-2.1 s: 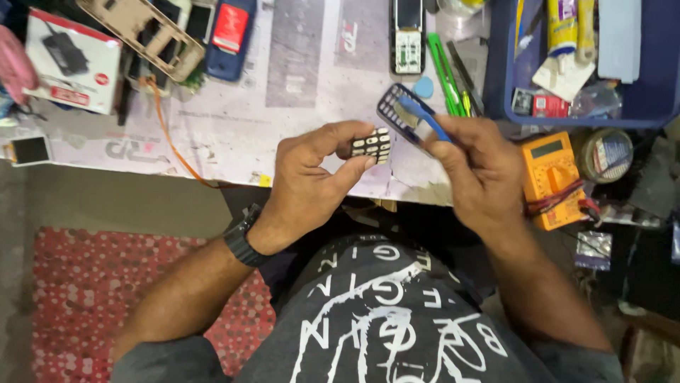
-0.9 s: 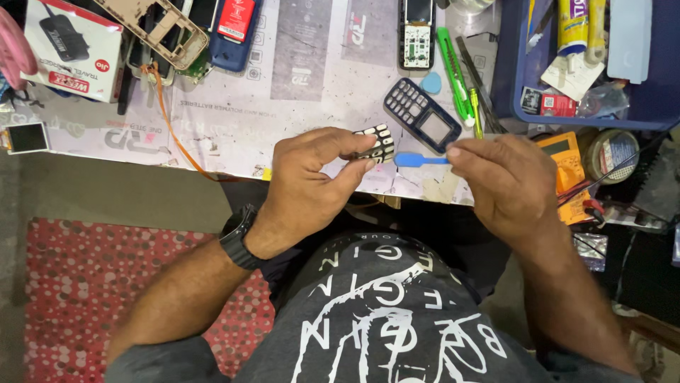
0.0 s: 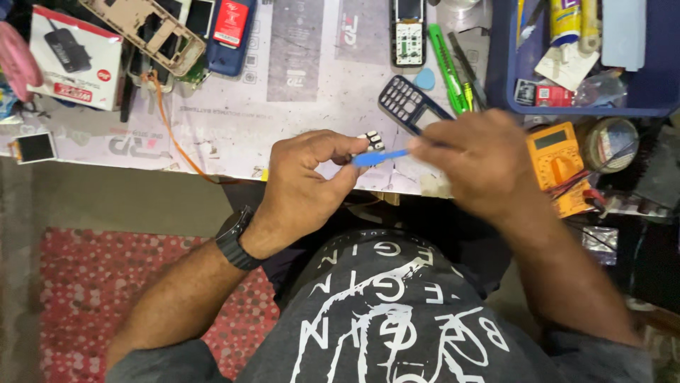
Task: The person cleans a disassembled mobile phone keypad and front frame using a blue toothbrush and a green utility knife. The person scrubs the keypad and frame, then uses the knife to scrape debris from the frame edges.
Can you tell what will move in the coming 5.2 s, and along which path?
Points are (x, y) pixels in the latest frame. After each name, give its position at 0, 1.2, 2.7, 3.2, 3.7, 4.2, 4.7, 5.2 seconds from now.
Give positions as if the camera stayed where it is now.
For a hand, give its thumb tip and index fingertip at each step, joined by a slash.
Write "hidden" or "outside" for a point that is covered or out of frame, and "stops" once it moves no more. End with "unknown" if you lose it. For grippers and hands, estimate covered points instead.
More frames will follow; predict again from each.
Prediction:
black phone keypad with white keys: (369, 146) (369, 163) (348, 158) (345, 161) stops
blue toothbrush: (397, 154) (441, 152) (408, 153) (418, 147) (422, 156) (392, 157) stops
left hand: (361, 162)/(364, 142) (364, 183)/(368, 149) (348, 168)/(346, 150) (347, 170)/(346, 146) (352, 172)/(352, 152) stops
right hand: (429, 150)/(415, 148) (389, 172)/(400, 148) (425, 147)/(413, 143) (443, 145)/(431, 139) (443, 159)/(436, 151) (427, 159)/(405, 153) (438, 159)/(416, 153) (430, 162)/(412, 157)

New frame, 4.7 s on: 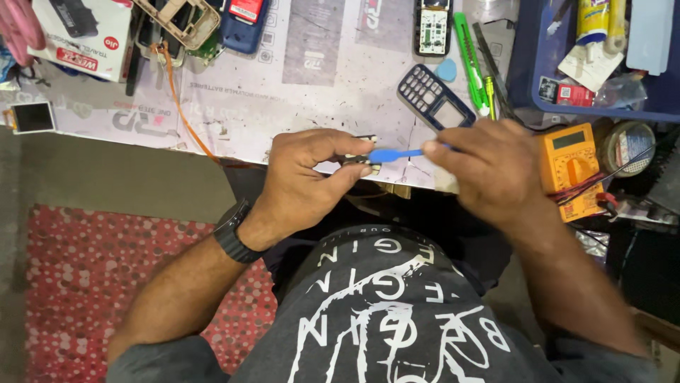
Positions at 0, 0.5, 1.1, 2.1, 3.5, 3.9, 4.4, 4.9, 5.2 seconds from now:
black phone keypad with white keys: (359, 157) (359, 158) (365, 160) (371, 164) (373, 169) (369, 154) (374, 169) stops
blue toothbrush: (411, 153) (410, 155) (450, 157) (436, 142) (430, 171) (403, 162) (417, 159) (437, 147) (424, 158)
right hand: (454, 159)/(433, 151) (446, 162)/(429, 155) (474, 157)/(463, 147) (462, 156)/(458, 145) (437, 183)/(440, 165) (442, 164)/(429, 156) (443, 150)/(429, 152) (446, 141)/(439, 139) (449, 148)/(439, 149)

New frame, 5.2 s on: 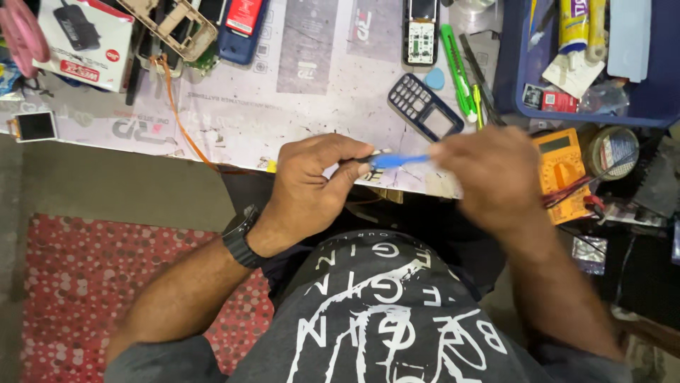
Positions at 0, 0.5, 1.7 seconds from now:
blue toothbrush: (416, 159) (432, 147) (416, 148)

